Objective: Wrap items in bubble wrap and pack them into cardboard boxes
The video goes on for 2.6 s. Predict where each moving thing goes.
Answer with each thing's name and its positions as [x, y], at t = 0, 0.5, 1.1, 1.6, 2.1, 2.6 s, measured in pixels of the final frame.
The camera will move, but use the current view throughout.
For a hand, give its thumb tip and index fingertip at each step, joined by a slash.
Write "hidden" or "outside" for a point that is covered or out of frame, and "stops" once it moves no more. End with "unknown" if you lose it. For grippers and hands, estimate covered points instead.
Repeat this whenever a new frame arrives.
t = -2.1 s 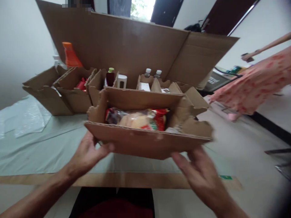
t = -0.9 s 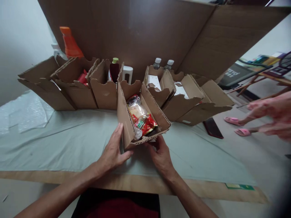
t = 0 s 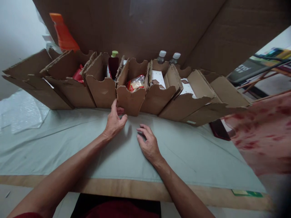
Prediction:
cardboard box with clear-and-red snack bag: [133, 90] [132, 79] stops
cardboard box with white-and-maroon pouch: [104, 83] [104, 83] [103, 81] [116, 127] [150, 146] [150, 125]
left hand: [126, 115]/[117, 99] [126, 119]/[117, 102] [99, 123]/[98, 114] [75, 120]/[66, 111] [105, 160]/[108, 142] [119, 144]/[118, 137]
right hand: [139, 135]/[135, 131] [139, 135]/[136, 132] [109, 86]/[105, 81] [149, 141]/[147, 141] [171, 171]/[168, 151] [161, 146]/[162, 135]

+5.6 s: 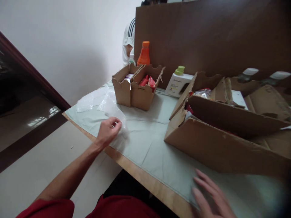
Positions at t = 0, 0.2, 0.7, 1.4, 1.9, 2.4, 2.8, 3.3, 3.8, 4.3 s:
short bubble wrap sheet: [113, 114] [147, 144] [156, 154] [182, 171] [182, 175] [180, 175] [178, 174] [179, 177] [154, 146] [152, 141]
left hand: [120, 122]/[121, 125] [159, 160]/[161, 157] [138, 132]/[139, 122] [163, 163]/[171, 157] [161, 175]/[168, 163] [166, 173]/[171, 174] [150, 154]/[151, 147] [150, 147]/[149, 141] [148, 148]/[153, 139] [141, 157]/[147, 154]
right hand: [193, 188]/[192, 178] [170, 173]/[172, 154] [174, 165]/[172, 154] [188, 176]/[180, 163] outside/[243, 200] [191, 199]/[186, 180] [209, 186]/[206, 175] [201, 196]/[198, 178] [155, 171]/[150, 161] [165, 171]/[163, 158]

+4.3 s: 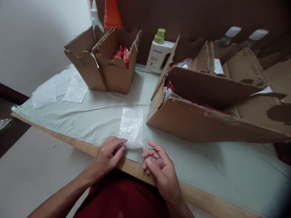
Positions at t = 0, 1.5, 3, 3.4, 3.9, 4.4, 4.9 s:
cardboard box with white-and-maroon pouch: [211, 109] [211, 109] [211, 109] [211, 109] [216, 114] [210, 114] [206, 115]
short bubble wrap sheet: [131, 128] [131, 131] [131, 144] [147, 166] outside [183, 106] [182, 104]
left hand: [123, 146]/[128, 142] [123, 140]/[127, 138] [125, 147]/[121, 131] [145, 168]/[155, 153] [211, 121]/[194, 106] [204, 117]/[190, 110] [204, 117]/[190, 108]
right hand: [147, 156]/[146, 143] [139, 143]/[133, 140] [138, 147]/[133, 142] [159, 176]/[153, 168] unknown

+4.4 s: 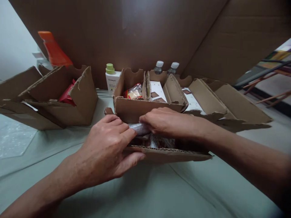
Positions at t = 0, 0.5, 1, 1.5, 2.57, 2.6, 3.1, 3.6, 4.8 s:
cardboard box with white-and-maroon pouch: [155, 136] [154, 137] [152, 136] [125, 183] [126, 202] [126, 203] [101, 163] [102, 144] [100, 98]
short bubble wrap sheet: [139, 128] [136, 127] [111, 89] stops
left hand: [142, 149]/[133, 141] [143, 148]/[134, 138] [111, 157]/[97, 127] [87, 217]/[85, 213] outside/[89, 180] outside/[82, 183] [60, 163]/[62, 141] [101, 193]/[84, 151] [104, 134]/[89, 117]
right hand: [150, 125]/[147, 130] [145, 127]/[147, 132] [196, 158]/[196, 140] outside/[148, 185] outside/[159, 203] outside/[149, 202] [129, 211]/[140, 183] [114, 181]/[118, 163] [115, 164]/[109, 159]

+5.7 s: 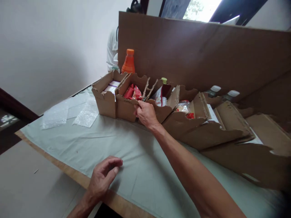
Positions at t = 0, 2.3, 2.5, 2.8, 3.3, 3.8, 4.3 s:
cardboard box with red packets: [132, 98] [209, 151] stops
long bubble wrap sheet: [88, 113] [87, 114] [99, 134] [157, 176] [184, 204] [185, 203] [181, 196]
left hand: [117, 167]/[120, 162] [87, 126]/[89, 129] [114, 146]/[114, 150] [173, 191]/[176, 188] [147, 181]/[147, 169] [145, 181]/[145, 171] [159, 199]/[161, 176]

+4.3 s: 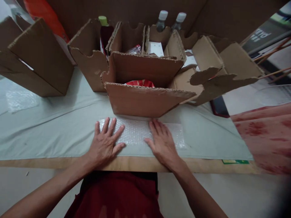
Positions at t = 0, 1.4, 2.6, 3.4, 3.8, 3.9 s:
long bubble wrap sheet: [139, 133] [132, 141] [99, 124] [98, 125] stops
left hand: [124, 142]/[124, 126] [91, 129]/[90, 128] [92, 144]/[90, 127] [94, 149]/[95, 139] [93, 137]/[92, 129] [94, 140]/[93, 131]
right hand: [144, 136]/[149, 122] [166, 139]/[165, 133] [113, 154]/[106, 148] [109, 145]/[103, 142] [107, 142]/[104, 135] [108, 141]/[104, 135]

